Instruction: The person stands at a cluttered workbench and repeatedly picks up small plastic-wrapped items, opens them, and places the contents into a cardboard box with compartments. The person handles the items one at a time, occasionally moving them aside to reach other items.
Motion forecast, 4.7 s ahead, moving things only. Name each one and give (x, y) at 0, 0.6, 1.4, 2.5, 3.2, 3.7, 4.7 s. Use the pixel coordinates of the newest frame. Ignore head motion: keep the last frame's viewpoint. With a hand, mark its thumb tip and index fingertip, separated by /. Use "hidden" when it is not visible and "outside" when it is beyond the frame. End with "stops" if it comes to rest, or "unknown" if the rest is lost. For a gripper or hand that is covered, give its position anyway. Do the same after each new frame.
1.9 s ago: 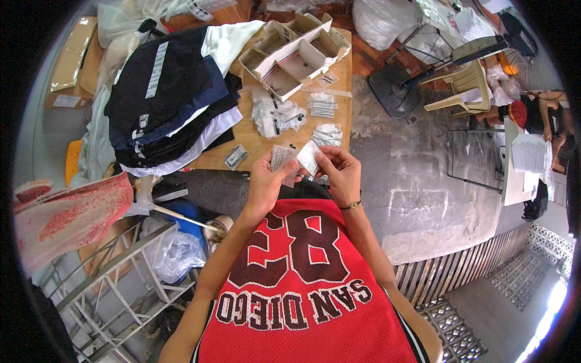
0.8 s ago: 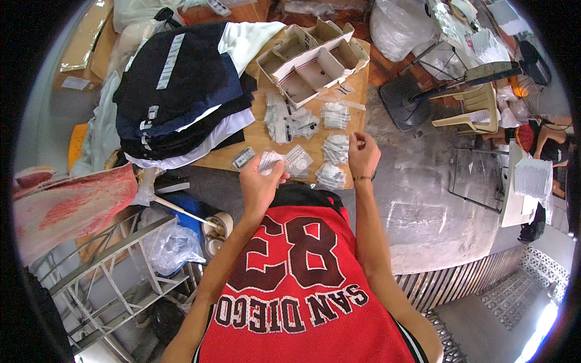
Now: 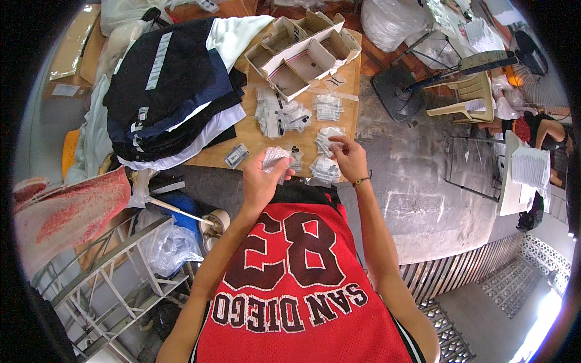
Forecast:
small stack of clear printed labels: (275, 160) (294, 165) (291, 170) (282, 177) (275, 172) (277, 167) (287, 162)
left hand: (286, 160)/(285, 156) (297, 166)/(303, 154) (289, 174)/(294, 165) (290, 168)/(291, 165) (278, 157)/(279, 156) (277, 156)/(278, 150) (274, 150)/(285, 137)
right hand: (336, 148)/(332, 141) (318, 161)/(318, 152) (321, 158)/(315, 155) (311, 172)/(311, 176) (338, 135)/(344, 134) (316, 127)/(314, 128) (297, 167)/(296, 164)

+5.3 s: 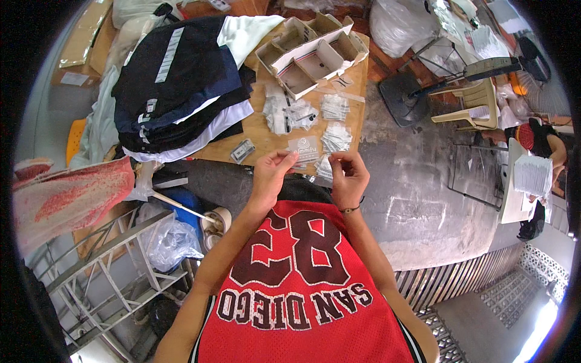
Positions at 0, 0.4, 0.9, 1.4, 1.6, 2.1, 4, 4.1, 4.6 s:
left hand: (293, 154)/(297, 157) (292, 158)/(296, 161) (271, 166)/(274, 163) (293, 112)/(279, 86) (297, 136)/(292, 96) (284, 125)/(288, 102) (271, 116)/(268, 110) (272, 116)/(268, 110) (273, 114)/(266, 101)
right hand: (335, 157)/(335, 157) (323, 152)/(322, 156) (354, 117)/(360, 119) (352, 180)/(353, 178) (335, 181)/(338, 177) (298, 128)/(304, 107) (295, 122)/(298, 110) (294, 123)/(298, 110) (289, 119)/(296, 105)

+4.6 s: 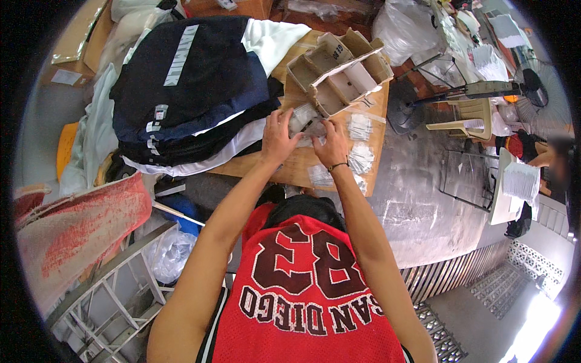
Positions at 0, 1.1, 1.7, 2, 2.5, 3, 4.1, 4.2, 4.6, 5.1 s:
clear label with black stripe: (297, 120) (285, 122) (268, 165) stops
bunch of translucent white labels: hidden hidden hidden hidden hidden hidden (307, 126) (307, 126) (299, 115) (302, 130)
left hand: (300, 130)/(293, 116) (279, 126)/(278, 125) (271, 146)/(269, 136) (303, 131)/(306, 119) (301, 135)/(306, 126) (303, 137)/(304, 118) (292, 129)/(283, 110) (285, 122)/(273, 108) (275, 98)/(305, 100) (290, 113)/(303, 100)
right hand: (316, 136)/(323, 123) (310, 130)/(311, 132) (322, 136)/(330, 122) (323, 144)/(318, 118) (319, 143)/(316, 122) (318, 138)/(316, 125) (328, 127)/(327, 118) (329, 126)/(327, 117) (317, 129)/(316, 116) (305, 153)/(312, 130)

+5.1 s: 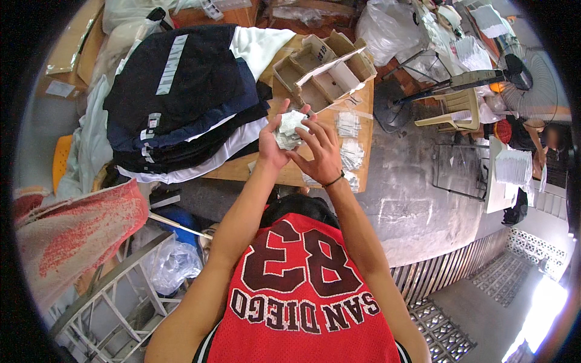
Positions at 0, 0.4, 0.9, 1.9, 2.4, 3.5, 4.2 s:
bunch of translucent white labels: (290, 130) (294, 160) (298, 173) (301, 182) (305, 189) (307, 196) (297, 194)
translucent plastic label: hidden hidden hidden (348, 154) (362, 162) (353, 154) (353, 154)
left hand: (278, 114)/(290, 101) (289, 143)/(303, 137) (298, 154)/(309, 156) (300, 159)/(307, 159) (301, 169)/(308, 167) (314, 183)/(319, 183) (300, 176)/(307, 173)
right hand: (295, 151)/(300, 128) (302, 146)/(315, 127) (315, 150)/(314, 155) (356, 159)/(359, 145) (374, 155)/(371, 155) (326, 174)/(328, 171) (316, 185)/(319, 173)

